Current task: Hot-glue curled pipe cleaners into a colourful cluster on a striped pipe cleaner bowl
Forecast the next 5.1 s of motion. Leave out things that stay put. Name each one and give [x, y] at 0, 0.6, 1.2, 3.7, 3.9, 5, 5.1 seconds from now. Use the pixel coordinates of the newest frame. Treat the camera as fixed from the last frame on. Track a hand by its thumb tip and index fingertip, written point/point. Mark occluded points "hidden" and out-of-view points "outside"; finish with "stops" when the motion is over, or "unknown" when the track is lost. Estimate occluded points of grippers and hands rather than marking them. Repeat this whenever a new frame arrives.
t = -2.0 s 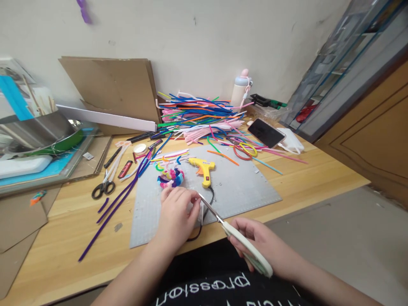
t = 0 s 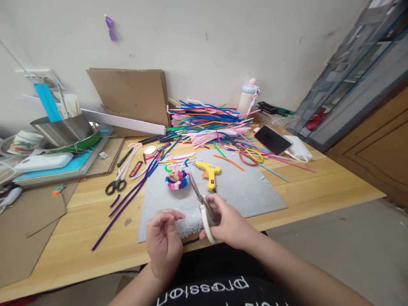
large scissors with pale green handles: [204, 209] [237, 209] [278, 216] hidden [318, 194] [227, 207] [227, 207]
white spool of clear bead string: [191, 224] [209, 240] [256, 251] [233, 182] stops
length of clear bead string: hidden hidden hidden [184, 214] [186, 215] [197, 215] [195, 215]
left hand: [170, 218]/[172, 219] [167, 193]/[163, 198] [203, 199]/[198, 206] [184, 209]/[185, 217] [181, 213]/[189, 214] [179, 228]/[181, 222] [176, 225]/[176, 218]
right hand: [199, 236]/[200, 206] [239, 263]/[214, 209] [293, 259]/[250, 209] unknown

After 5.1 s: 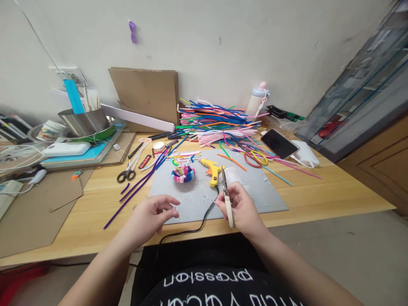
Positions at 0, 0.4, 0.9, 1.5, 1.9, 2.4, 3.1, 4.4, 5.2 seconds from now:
large scissors with pale green handles: [227, 200] [227, 200] [227, 202] [223, 206] [211, 212] [232, 223] [226, 211] [255, 242] [253, 241]
length of clear bead string: [197, 204] [194, 205] [199, 202] [193, 207] [179, 215] [186, 218] [192, 195] [216, 205] [219, 206]
left hand: [180, 211]/[180, 206] [174, 211]/[168, 205] [169, 206]/[159, 180] [172, 207]/[175, 206] [172, 213]/[174, 213] [180, 216]/[180, 217] [180, 195]/[176, 202] [216, 204]/[215, 210] [218, 206]/[217, 213]
right hand: [213, 201]/[227, 196] [212, 203]/[227, 197] [213, 204]/[227, 200] [209, 212]/[222, 204] [206, 214]/[214, 209] [222, 221]/[231, 219] [218, 216]/[227, 207] [243, 248]/[258, 249] [239, 245]/[253, 249]

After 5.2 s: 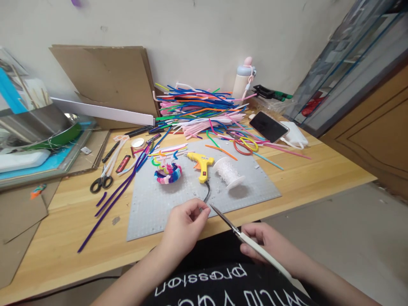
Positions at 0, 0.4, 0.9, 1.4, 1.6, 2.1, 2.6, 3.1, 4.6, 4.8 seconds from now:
large scissors with pale green handles: [250, 241] [248, 241] [257, 240] [272, 234] [278, 221] [281, 218] [274, 216] [262, 215] [255, 219] [256, 219]
length of clear bead string: [210, 208] [211, 212] [219, 216] [227, 213] [245, 228] [202, 199] [161, 199] [153, 185] [138, 193] [138, 193]
left hand: [209, 209]/[208, 216] [210, 214]/[209, 221] [218, 224]/[221, 221] [227, 222]/[229, 211] [234, 224]/[240, 218] [197, 199]/[199, 204] [156, 194]/[155, 199] [146, 189]/[149, 187] [138, 197]/[136, 191] [137, 197]/[136, 191]
right hand: [235, 249]/[250, 249] [235, 249]/[250, 250] [246, 250]/[259, 250] [261, 239]/[271, 243] [267, 223]/[275, 234] [271, 216]/[276, 229] [265, 215]/[270, 228] [251, 214]/[257, 226] [245, 217]/[251, 229] [246, 218]/[252, 230]

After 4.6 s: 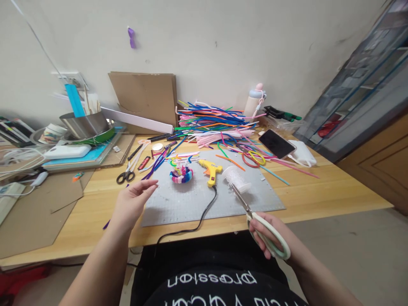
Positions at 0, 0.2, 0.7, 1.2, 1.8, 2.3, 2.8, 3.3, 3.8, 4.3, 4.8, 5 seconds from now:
large scissors with pale green handles: [256, 221] [257, 221] [259, 221] [259, 222] [256, 223] [251, 219] [249, 214] [250, 212] [242, 232] [237, 233] [240, 227] [243, 226]
length of clear bead string: [159, 184] [160, 183] [161, 181] [162, 182] [160, 188] [165, 182] [188, 191] [220, 205] [200, 208] [184, 242] [200, 220] [197, 221]
left hand: [160, 186]/[157, 183] [160, 185]/[157, 182] [160, 182]/[159, 181] [160, 183]/[158, 181] [159, 188]/[157, 188] [163, 182]/[165, 182] [187, 190]/[186, 182] [222, 203]/[223, 206] [199, 205]/[201, 214] [207, 202]/[208, 211] [203, 202]/[211, 206] [200, 207]/[202, 201]
right hand: [247, 217]/[252, 231] [247, 217]/[252, 232] [250, 218]/[254, 232] [250, 218]/[255, 232] [244, 220]/[251, 232] [241, 216]/[248, 228] [240, 211]/[244, 225] [245, 207]/[243, 223] [231, 240]/[239, 241] [227, 242]/[237, 243] [230, 232]/[238, 238] [231, 230]/[241, 236]

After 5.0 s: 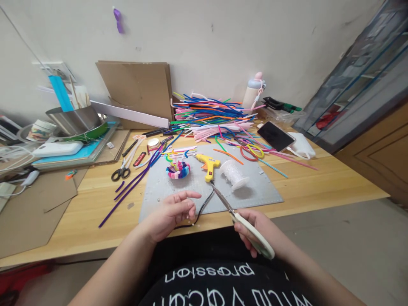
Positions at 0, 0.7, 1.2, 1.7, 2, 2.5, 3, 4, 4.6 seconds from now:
large scissors with pale green handles: [240, 221] [227, 231] [240, 230] [244, 231] [241, 226] [239, 223] [238, 222] [233, 198] [224, 205]
length of clear bead string: [193, 218] [201, 207] [201, 205] [200, 205] [199, 205] [199, 209] [200, 212] [210, 211] [204, 205]
left hand: [196, 203]/[199, 197] [204, 208]/[201, 213] [199, 205]/[194, 214] [191, 203]/[187, 214] [192, 204]/[188, 215] [195, 208]/[190, 219] [199, 211]/[195, 221] [202, 208]/[204, 211] [193, 203]/[197, 202]
right hand: [228, 225]/[238, 230] [217, 239]/[228, 239] [231, 231]/[237, 239] [237, 234]/[242, 243] [233, 223]/[237, 238] [232, 220]/[236, 236] [231, 218]/[235, 235] [218, 209]/[224, 205] [213, 213]/[217, 212]

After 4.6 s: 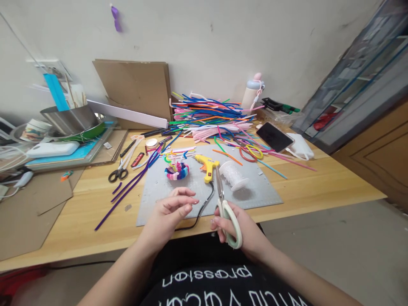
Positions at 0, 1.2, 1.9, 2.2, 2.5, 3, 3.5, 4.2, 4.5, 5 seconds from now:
large scissors with pale green handles: [224, 207] [221, 226] [230, 215] [230, 215] [231, 215] [246, 212] [261, 182] [279, 168] [281, 173] [284, 177]
white spool of clear bead string: [233, 177] [233, 177] [233, 177] [233, 177] [233, 177] [233, 177] [233, 177] [241, 170] [252, 176] [260, 199]
length of clear bead string: [203, 207] [198, 201] [163, 179] [145, 173] [156, 179] hidden hidden hidden hidden hidden
left hand: [192, 205]/[196, 204] [196, 196]/[191, 197] [162, 178]/[157, 178] [143, 173]/[139, 169] [156, 175]/[152, 175] [167, 190]/[167, 187] [162, 188]/[165, 185] [248, 184]/[240, 172] [241, 189]/[239, 189] [229, 177]/[226, 181]
right hand: [213, 215]/[217, 214] [216, 237]/[227, 236] [221, 216]/[230, 223] [221, 218]/[231, 224] [222, 218]/[231, 224] [238, 212]/[239, 219] [241, 187]/[257, 172] [260, 172]/[256, 168] [271, 171]/[248, 167] [277, 181]/[257, 181]

